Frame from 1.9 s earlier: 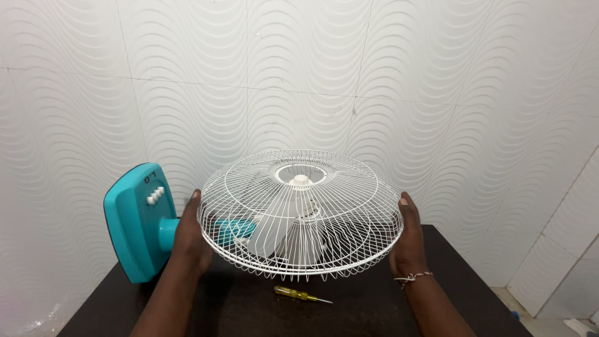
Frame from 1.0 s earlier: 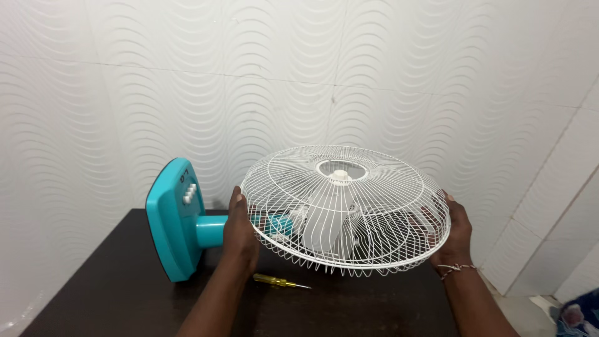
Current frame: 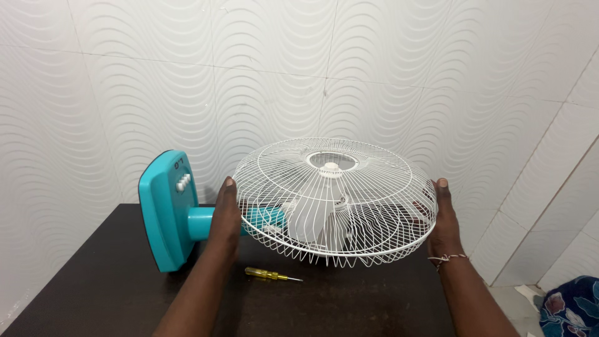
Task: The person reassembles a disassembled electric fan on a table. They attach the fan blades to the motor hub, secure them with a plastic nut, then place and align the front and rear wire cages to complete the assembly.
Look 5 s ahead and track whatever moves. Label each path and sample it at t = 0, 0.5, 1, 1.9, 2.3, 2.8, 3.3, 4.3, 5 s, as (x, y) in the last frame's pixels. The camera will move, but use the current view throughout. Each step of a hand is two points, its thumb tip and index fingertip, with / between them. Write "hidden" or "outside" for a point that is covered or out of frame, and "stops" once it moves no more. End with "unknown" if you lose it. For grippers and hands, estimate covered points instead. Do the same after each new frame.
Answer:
left hand: (229, 180)/(236, 179) (229, 178)/(237, 177) (233, 182)/(234, 178) (240, 187)/(238, 180) (240, 187)/(238, 181) (243, 185)/(241, 179) (250, 178)/(245, 176) (248, 174)/(242, 176) (226, 181)/(228, 184)
right hand: (446, 180)/(422, 179) (449, 181)/(421, 176) (451, 186)/(423, 177) (449, 190)/(428, 180) (451, 194)/(432, 182) (450, 194)/(433, 180) (450, 195)/(430, 187) (449, 194)/(435, 188) (465, 211)/(440, 206)

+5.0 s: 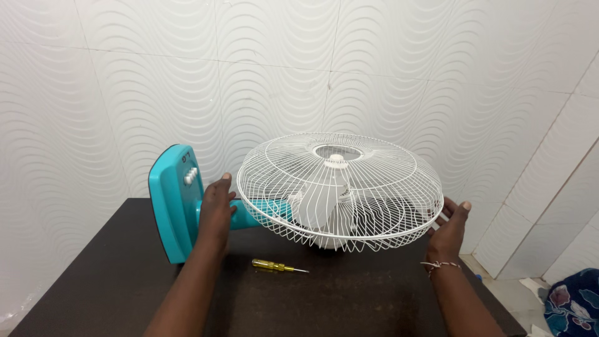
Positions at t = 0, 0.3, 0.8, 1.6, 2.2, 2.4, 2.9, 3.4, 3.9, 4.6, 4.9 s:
left hand: (227, 176)/(229, 180) (225, 192)/(227, 192) (244, 218)/(247, 218) (315, 227)/(315, 221) (313, 241)/(312, 229) (312, 235)/(312, 229) (314, 229)/(314, 224) (311, 232)/(313, 231) (311, 236)/(310, 230) (311, 231)/(313, 227) (309, 234)/(308, 226)
right hand: (466, 204)/(440, 199) (416, 216)/(407, 221) (375, 218)/(373, 219) (365, 227)/(365, 227) (360, 228)/(360, 227) (358, 227)/(359, 225) stops

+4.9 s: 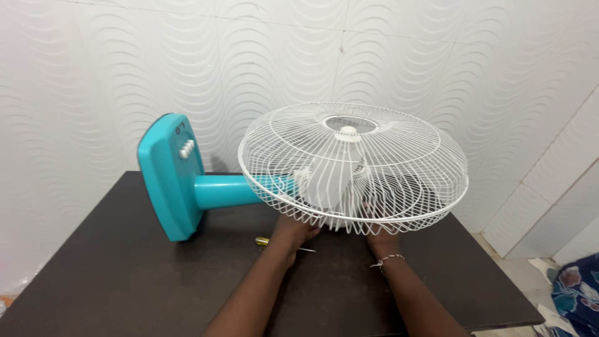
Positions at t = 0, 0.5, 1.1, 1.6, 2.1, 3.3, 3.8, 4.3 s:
teal table fan with white wire cage: (325, 176) (337, 168) (344, 171) (339, 175) (337, 171) (355, 186) stops
left hand: (316, 213)/(315, 205) (235, 209)/(231, 216) (197, 159)/(170, 144) (194, 159)/(174, 145) (202, 170)/(171, 145) (285, 121)/(267, 72) (299, 102)/(278, 70) (294, 117)/(282, 63)
right hand: (365, 210)/(367, 207) (342, 211)/(351, 211) (219, 230)/(237, 232) (209, 214)/(223, 220) (212, 212)/(225, 218) (292, 115)/(302, 69) (304, 94)/(319, 70) (293, 123)/(325, 51)

